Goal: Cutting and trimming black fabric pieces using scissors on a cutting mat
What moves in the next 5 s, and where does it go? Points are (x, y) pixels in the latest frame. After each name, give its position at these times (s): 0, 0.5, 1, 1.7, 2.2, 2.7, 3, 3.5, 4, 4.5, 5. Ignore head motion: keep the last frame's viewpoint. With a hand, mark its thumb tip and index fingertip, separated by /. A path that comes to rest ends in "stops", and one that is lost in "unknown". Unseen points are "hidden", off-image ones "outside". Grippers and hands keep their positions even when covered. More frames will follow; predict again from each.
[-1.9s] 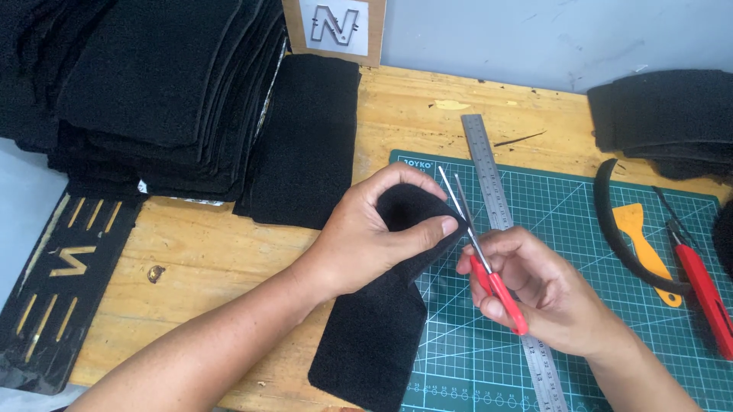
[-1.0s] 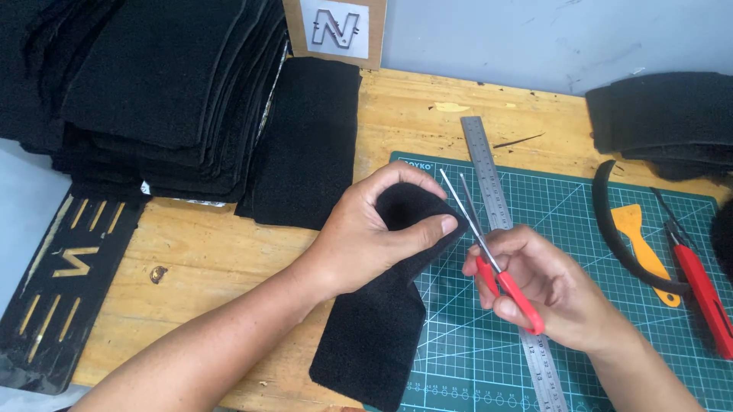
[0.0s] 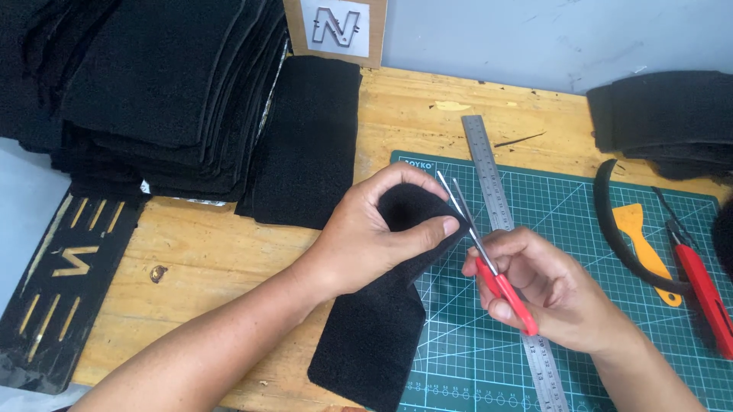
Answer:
red-handled scissors: (489, 263) (488, 264) (505, 243) (527, 216) (506, 251) (501, 240) (479, 266) (507, 254) (504, 262) (570, 218) (545, 242)
black fabric strip: (386, 295) (385, 296) (387, 292) (410, 297) (416, 303) (381, 275) (367, 281) (364, 285) (383, 293) (439, 231) (444, 177)
left hand: (453, 224)/(442, 198) (452, 223)/(442, 198) (448, 217)/(439, 194) (435, 197)/(443, 183) (445, 213)/(445, 191) (413, 181)/(421, 183) (418, 184)/(422, 183) (426, 198)/(429, 200) (455, 236)/(463, 219) (488, 375)/(437, 359) (440, 209)/(453, 185)
right hand: (489, 310)/(484, 265) (487, 310)/(485, 262) (500, 283)/(494, 242) (510, 247)/(518, 200) (499, 297)/(482, 225) (494, 284)/(476, 227) (481, 312)/(457, 250) (507, 299)/(483, 241) (500, 307)/(473, 245) (556, 270)/(540, 193) (551, 305)/(500, 222)

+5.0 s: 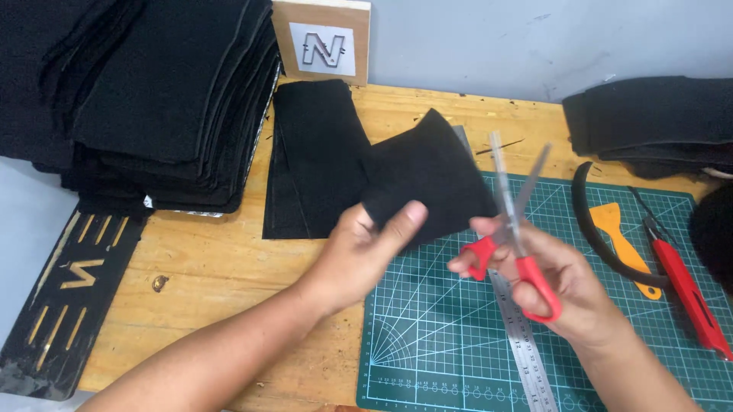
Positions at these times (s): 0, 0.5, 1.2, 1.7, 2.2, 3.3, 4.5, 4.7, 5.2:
red-handled scissors: (513, 238) (533, 225) (502, 234) (487, 238) (465, 249) stops
black fabric strip: (421, 183) (413, 193) (425, 204) (402, 190) stops
left hand: (418, 212)/(431, 190) (403, 202)/(423, 222) (418, 221)/(434, 221) (422, 203)/(421, 213) (417, 200)/(427, 199) (417, 199)/(421, 200) (417, 200)/(422, 202) (419, 201)/(416, 212) (419, 203)/(420, 210)
right hand: (518, 294)/(475, 222) (534, 276)/(498, 215) (493, 279)/(479, 215) (479, 281)/(471, 234) (457, 292)/(449, 244) (455, 292)/(457, 246) stops

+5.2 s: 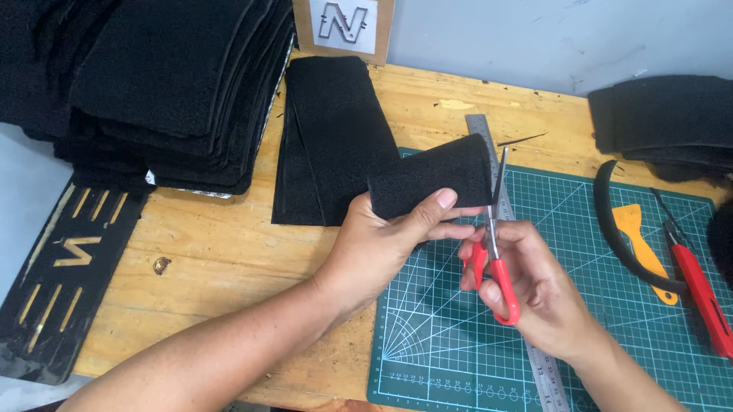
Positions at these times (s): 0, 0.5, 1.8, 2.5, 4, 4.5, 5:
left hand: (453, 196)/(451, 203) (451, 195)/(451, 205) (454, 201)/(464, 195) (457, 206)/(463, 199) (455, 202)/(464, 203) (450, 193)/(465, 190) (456, 204)/(468, 211)

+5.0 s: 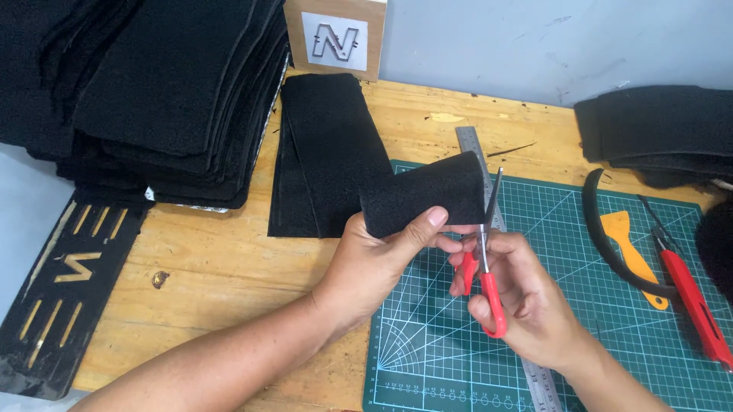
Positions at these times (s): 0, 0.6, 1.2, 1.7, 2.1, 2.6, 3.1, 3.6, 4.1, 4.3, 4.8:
red-handled scissors: (483, 256) (486, 253) (486, 253) (537, 221) (529, 244) (562, 233) (523, 280) (527, 226) (509, 247) (498, 257) (479, 267)
black fabric strip: (423, 195) (425, 196) (426, 196) (419, 189) (427, 191) (473, 229) (460, 294) (401, 301) (386, 306) (382, 305) (387, 310)
left hand: (443, 215)/(455, 221) (444, 220)/(457, 237) (446, 220)/(458, 234) (438, 207)/(455, 208) (432, 204)/(440, 210) (497, 304)/(503, 217) (479, 304)/(480, 267) (455, 238)/(463, 228) (450, 230)/(451, 232) (449, 227)/(449, 231) (453, 234)/(451, 242)
right hand: (476, 307)/(471, 250) (477, 302)/(469, 245) (475, 301)/(477, 252) (519, 255)/(521, 220) (511, 294)/(507, 242) (551, 289)/(524, 223) (542, 346)/(491, 286) (514, 267)/(507, 221) (511, 293)/(489, 243) (497, 307)/(483, 256) (483, 317)/(473, 273)

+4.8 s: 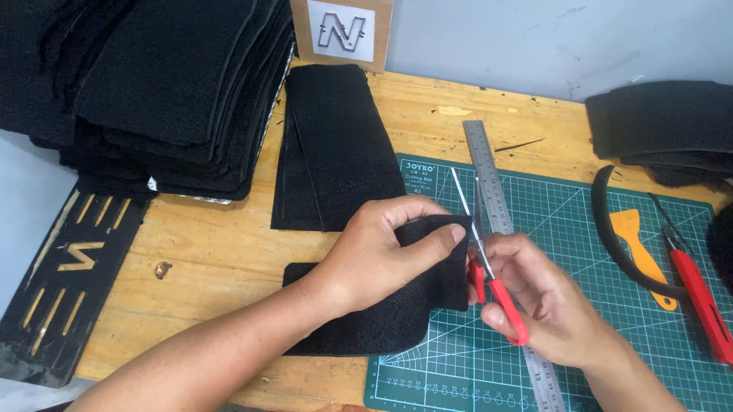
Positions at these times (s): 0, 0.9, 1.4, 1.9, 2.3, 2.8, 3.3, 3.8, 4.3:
left hand: (459, 229)/(456, 237) (460, 234)/(455, 246) (464, 240)/(467, 246) (466, 239)/(468, 248) (464, 240)/(464, 247) (464, 240)/(458, 252) (465, 239)/(458, 249) (467, 241)/(458, 253) (469, 247)/(463, 255)
right hand: (488, 314)/(478, 269) (484, 313)/(474, 269) (475, 319)/(478, 262) (473, 317)/(480, 260) (474, 320)/(477, 264) (481, 322)/(478, 274) (479, 317)/(474, 277) (479, 317)/(471, 273) (485, 322)/(475, 277)

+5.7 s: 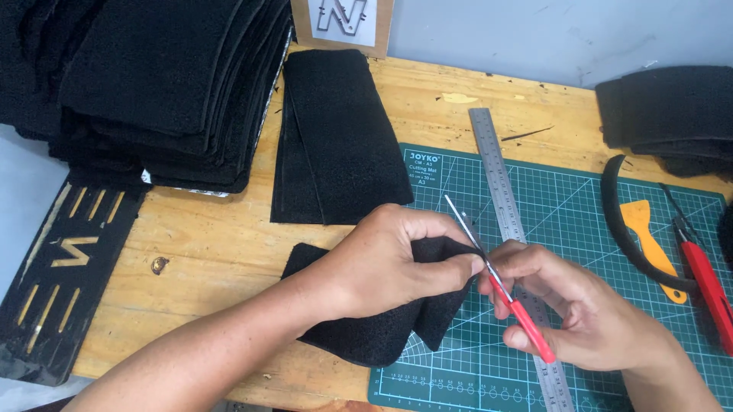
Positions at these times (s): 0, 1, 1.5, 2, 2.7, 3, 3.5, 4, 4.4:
red-handled scissors: (497, 282) (527, 268) (512, 283) (507, 283) (528, 253) (545, 226) (576, 209) (538, 245) (532, 234)
black fabric strip: (389, 318) (389, 310) (391, 311) (390, 314) (404, 296) (403, 278) (408, 260) stops
left hand: (477, 264)/(478, 267) (477, 255)/(478, 259) (478, 258)/(485, 254) (478, 261)/(480, 261) (474, 235)/(480, 224) (460, 207)/(464, 191) (435, 174)/(439, 162) (432, 171)/(439, 155) (439, 179)/(445, 167)
right hand: (508, 341)/(491, 288) (543, 325)/(512, 270) (532, 342)/(505, 289) (520, 341)/(502, 290) (530, 308)/(516, 254) (537, 279)/(531, 223) (565, 256)/(562, 207) (533, 309)/(523, 241) (522, 288)/(508, 227)

